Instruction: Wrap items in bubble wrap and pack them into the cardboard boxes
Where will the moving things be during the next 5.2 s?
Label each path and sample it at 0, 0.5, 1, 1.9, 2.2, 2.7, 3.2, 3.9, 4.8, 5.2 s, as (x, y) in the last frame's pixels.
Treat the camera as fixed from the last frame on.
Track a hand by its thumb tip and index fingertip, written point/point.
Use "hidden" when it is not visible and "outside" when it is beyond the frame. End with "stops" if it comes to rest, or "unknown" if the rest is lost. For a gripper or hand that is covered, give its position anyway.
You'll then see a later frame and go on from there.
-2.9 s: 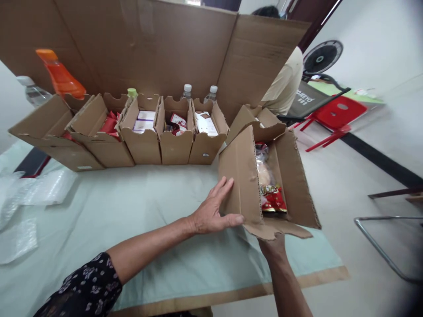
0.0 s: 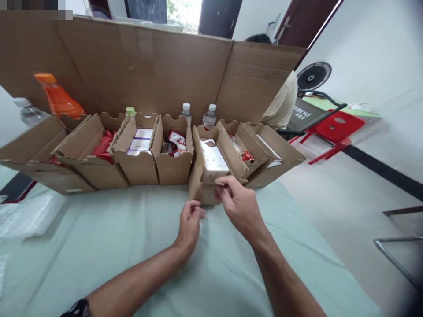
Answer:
cardboard box with white and brown carton: (210, 167) (258, 247) (213, 222) (155, 192) stops
bubble wrap sheet: hidden hidden hidden (101, 251) (118, 283) (123, 272) (159, 266) (151, 259) (148, 263) (140, 290)
left hand: (201, 209)/(198, 205) (181, 258)/(172, 216) (158, 246)/(150, 213) (103, 293)/(111, 262) outside (94, 261)/(94, 241) (73, 256)/(76, 236) (99, 272)/(105, 257) (92, 274)/(97, 257) (97, 295)/(107, 258)
right hand: (219, 186)/(213, 187) outside/(366, 311) (217, 259)/(222, 240) (189, 237)/(189, 229) (185, 254)/(182, 249) (149, 268)/(137, 269) (226, 265)/(219, 266) (197, 244)/(193, 241) (194, 250)/(192, 248) outside/(175, 316)

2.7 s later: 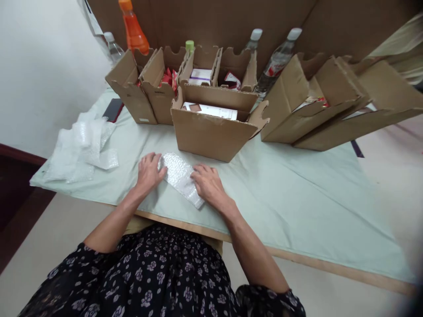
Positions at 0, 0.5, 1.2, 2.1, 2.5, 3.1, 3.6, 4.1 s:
bubble wrap sheet: (181, 178) (208, 179) (199, 177) (197, 178) (195, 185) (184, 209) (189, 194) (191, 193)
left hand: (164, 167)/(163, 156) (156, 157)/(155, 148) (168, 173)/(170, 167) (164, 172)/(166, 165) (169, 182)/(176, 162) (158, 203)/(161, 191) (174, 194)/(179, 180) (175, 194)/(179, 179)
right hand: (199, 179)/(190, 179) (263, 194)/(255, 193) (237, 178)/(233, 177) (234, 179)/(233, 178) (226, 210)/(217, 205) (227, 233)/(225, 225) (215, 203)/(216, 190) (229, 192)/(233, 187)

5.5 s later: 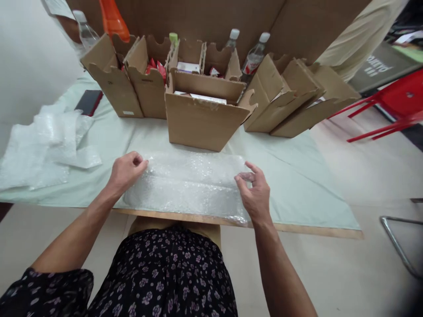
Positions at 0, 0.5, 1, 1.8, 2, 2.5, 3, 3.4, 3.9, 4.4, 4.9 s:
bubble wrap sheet: (190, 183) (193, 176) (190, 180) (190, 180) (190, 180) (190, 180) (193, 179) (194, 174) (197, 175) (196, 177) (170, 174)
left hand: (145, 161)/(142, 165) (163, 162)/(166, 150) (175, 177)/(172, 159) (177, 183)/(179, 166) (183, 187)/(184, 171) (182, 186)/(183, 171) (178, 209)/(187, 183) (150, 177)/(154, 177) (161, 159)/(156, 150) (155, 164)/(148, 164) (140, 132)/(142, 124)
right hand: (237, 175)/(243, 162) (228, 172)/(229, 159) (221, 178)/(223, 163) (239, 182)/(239, 176) (235, 184)/(238, 177) (232, 195)/(242, 177) (240, 193)/(237, 185) (261, 212)/(249, 190) (246, 186)/(246, 192) (239, 180)/(244, 184) (196, 198)/(201, 178)

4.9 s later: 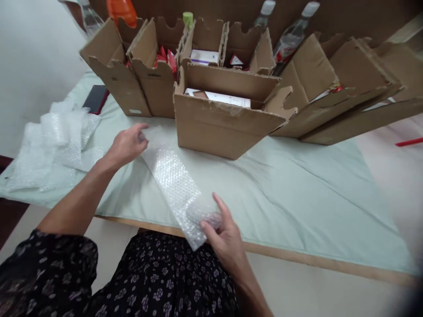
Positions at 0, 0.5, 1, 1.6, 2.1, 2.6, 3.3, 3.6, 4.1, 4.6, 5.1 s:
cardboard box with white and brown carton: (223, 113) (223, 113) (223, 113) (223, 113) (223, 113) (223, 113) (223, 113) (223, 113) (223, 113) (235, 114) (227, 116)
bubble wrap sheet: (176, 185) (167, 182) (159, 163) (159, 163) (161, 173) (162, 178) (165, 187) (168, 181) (185, 204) (392, 52) (261, 115)
left hand: (145, 137)/(148, 126) (163, 206)/(170, 193) (153, 189)/(148, 169) (157, 195)/(151, 176) (155, 194)/(157, 184) (152, 201)/(154, 191) (155, 190)/(156, 179) (146, 186)/(139, 171) (181, 209)/(185, 181) (209, 117)/(219, 77) (201, 114)/(217, 112)
right hand: (203, 219)/(210, 193) (182, 220)/(177, 216) (172, 184)/(184, 162) (177, 192)/(167, 188) (177, 194)/(173, 187) (168, 199)/(164, 192) (170, 198)/(169, 186) (172, 189)/(172, 180) (189, 209)/(192, 182) outside (262, 109)/(268, 116)

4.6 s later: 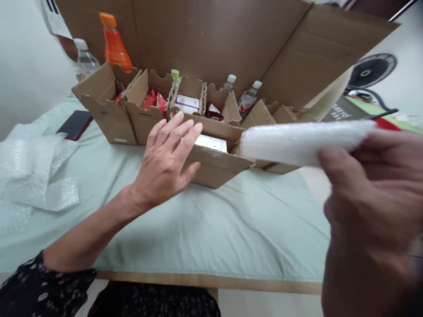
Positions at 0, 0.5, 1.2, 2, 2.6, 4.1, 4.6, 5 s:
cardboard box with white and brown carton: (215, 154) (207, 152) (204, 156) (248, 242) (269, 203) (252, 147) (251, 134) (252, 133)
bubble wrap sheet: (304, 143) (234, 155) (235, 153) (300, 247) (287, 221) hidden hidden hidden
left hand: (196, 161)/(205, 134) (189, 155)/(201, 154) (182, 163)/(178, 145) (185, 256)/(172, 207) (217, 187)/(219, 161) (215, 216)/(227, 199) (215, 217)/(224, 206) (216, 218)/(224, 205)
right hand: (317, 147)/(323, 136) (235, 151)/(239, 157) (224, 173)/(228, 162) (279, 267)/(278, 252) (250, 257)/(276, 240) (224, 189)/(231, 174) (226, 174)/(235, 159) (228, 175)/(231, 164)

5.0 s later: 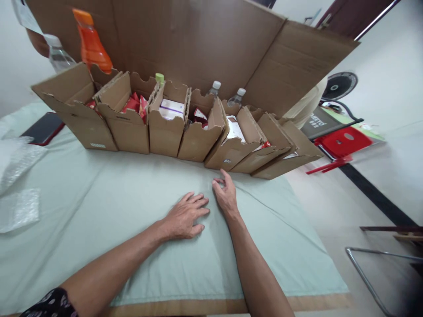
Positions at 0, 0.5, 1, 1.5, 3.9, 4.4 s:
cardboard box with dark red packets: (202, 129) (198, 125) (197, 163) (243, 219) (204, 154) (209, 157)
left hand: (201, 229)/(210, 214) (202, 225)/(208, 214) (158, 180)/(147, 159) (180, 227)/(178, 191) (159, 193)/(154, 168) (102, 196)/(95, 175)
right hand: (214, 181)/(218, 170) (195, 133)/(193, 119) (215, 190)/(212, 191) (266, 290)/(269, 261) unknown

